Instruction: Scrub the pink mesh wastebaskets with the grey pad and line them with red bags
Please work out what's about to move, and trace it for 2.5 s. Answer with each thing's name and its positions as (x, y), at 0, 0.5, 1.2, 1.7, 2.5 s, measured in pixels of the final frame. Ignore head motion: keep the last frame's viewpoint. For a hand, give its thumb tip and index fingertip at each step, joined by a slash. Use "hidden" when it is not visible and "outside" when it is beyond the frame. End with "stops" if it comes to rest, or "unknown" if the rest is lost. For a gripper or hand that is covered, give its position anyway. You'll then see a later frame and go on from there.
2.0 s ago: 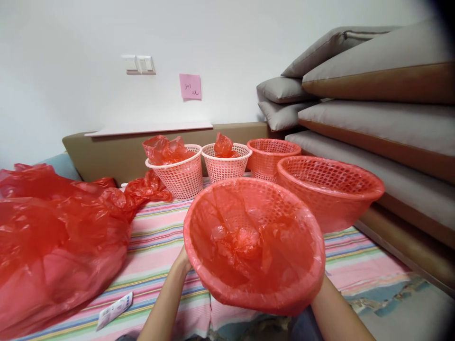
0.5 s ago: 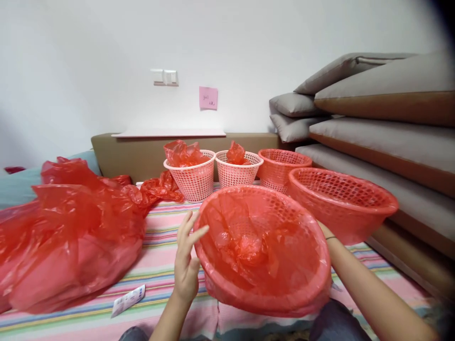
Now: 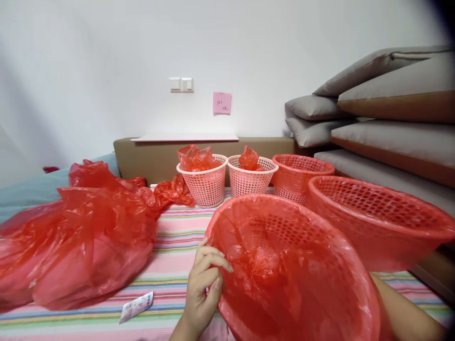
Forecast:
pink mesh wastebasket: (288, 270) (302, 289) outside outside outside
red plastic bag: (274, 267) (286, 282) (306, 317) (303, 307) (305, 300)
left hand: (223, 277)/(221, 295) (229, 301)/(227, 322) outside outside outside

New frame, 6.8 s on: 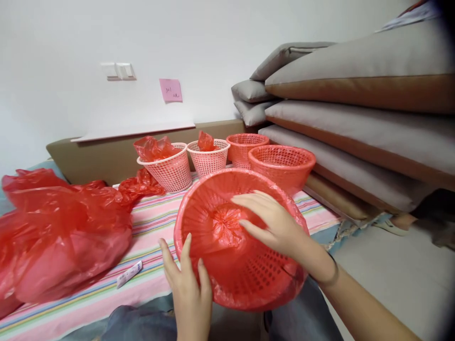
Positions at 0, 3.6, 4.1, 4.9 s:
pink mesh wastebasket: (240, 239) (222, 245) (226, 240) (226, 201)
red plastic bag: (233, 233) (225, 234) (229, 234) (227, 192)
left hand: (198, 259)/(190, 236) (244, 245)/(242, 215) (243, 227)/(240, 214) (215, 202)/(218, 193)

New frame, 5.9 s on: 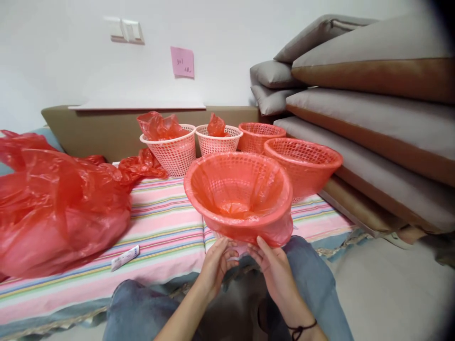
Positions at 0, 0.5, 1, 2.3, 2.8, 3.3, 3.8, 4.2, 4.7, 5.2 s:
left hand: (231, 238)/(234, 241) (232, 244)/(230, 242) (234, 246)/(231, 239) (216, 231)/(215, 235) (216, 236)/(213, 240) (215, 234)/(211, 233) (211, 235)/(206, 232) (210, 233)/(206, 231) unknown
right hand: (258, 240)/(257, 241) (248, 249)/(251, 245) (242, 249)/(247, 245) (262, 239)/(264, 240) (267, 239)/(269, 240) (281, 240)/(278, 242) unknown

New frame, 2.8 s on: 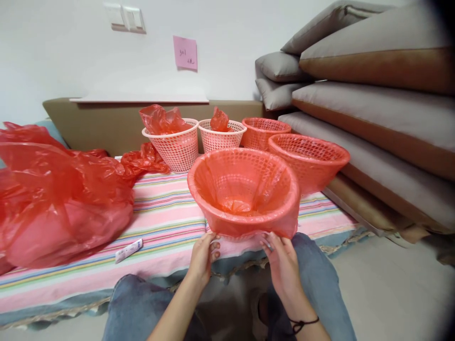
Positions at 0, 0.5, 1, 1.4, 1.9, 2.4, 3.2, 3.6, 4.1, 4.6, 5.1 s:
pink mesh wastebasket: (243, 198) (243, 198) (243, 198) (243, 198) (240, 192) (241, 191) (241, 182) (242, 187) (251, 191) (258, 212) (266, 248)
red plastic bag: (242, 199) (241, 199) (238, 197) (236, 196) (235, 198) (237, 201) (237, 191) (238, 194) (241, 196) (243, 212) (245, 228)
left hand: (218, 231)/(216, 235) (218, 229)/(213, 229) (213, 230)/(208, 227) (212, 228)/(209, 227) unknown
right hand: (270, 235)/(272, 236) (285, 236)/(281, 238) unknown

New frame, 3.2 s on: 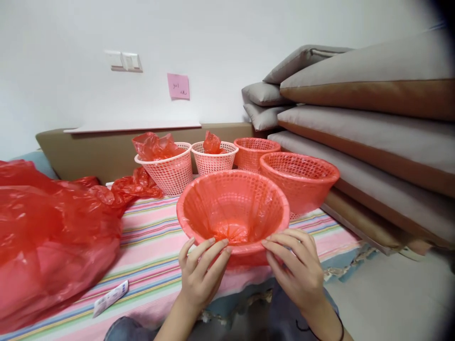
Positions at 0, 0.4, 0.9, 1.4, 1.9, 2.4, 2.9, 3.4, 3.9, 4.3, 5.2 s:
pink mesh wastebasket: (233, 218) (235, 223) (244, 233) (255, 265) (267, 324) (267, 337) (257, 294) (232, 257) (237, 254) (216, 245) (218, 249)
red plastic bag: (232, 221) (233, 224) (237, 227) (238, 248) (242, 269) (240, 267) (236, 253) (226, 239) (227, 232) (212, 231) (215, 231)
left hand: (221, 252)/(230, 253) (219, 257)/(228, 258) (233, 270)/(230, 265) (223, 286)/(213, 279) (204, 331)/(197, 322) (247, 335)/(235, 316) (213, 301)/(207, 287) (208, 302)/(202, 289) (203, 263)/(199, 268) (158, 275)/(152, 262) (210, 274)/(176, 264)
right hand: (272, 245)/(265, 243) (289, 255)/(287, 247) (280, 257)/(276, 255) (289, 284)/(284, 278) (296, 293)/(289, 282) (291, 294)/(292, 289) (276, 279)/(268, 258) (232, 293)/(230, 281) (280, 279)/(271, 275) (281, 278)/(273, 275) (249, 306)/(255, 274)

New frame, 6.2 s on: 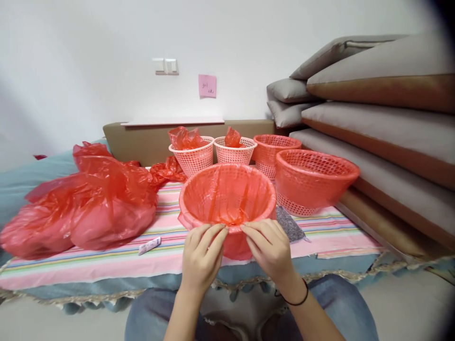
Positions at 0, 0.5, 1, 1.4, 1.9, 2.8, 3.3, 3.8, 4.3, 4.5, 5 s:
red plastic bag: (227, 205) (227, 204) (227, 209) (226, 209) (223, 206) (224, 207) (227, 217) (228, 217) (229, 216) stops
left hand: (219, 240)/(230, 230) (218, 236)/(229, 230) (211, 233)/(207, 234) (202, 227)/(197, 229) (169, 194)/(171, 193) (217, 228)/(212, 230) (194, 234)/(188, 230) (189, 227)/(185, 221) (188, 224)/(185, 219) (186, 217)/(186, 213) (212, 237)/(203, 240)
right hand: (249, 231)/(237, 229) (262, 229)/(259, 227) (250, 227)/(251, 230) (276, 233)/(274, 236) (276, 239)/(272, 235) (251, 235)/(246, 228) (274, 235)/(267, 228) (257, 241)/(256, 248) (263, 236)/(259, 237) (259, 237)/(258, 237) (241, 242)/(242, 238)

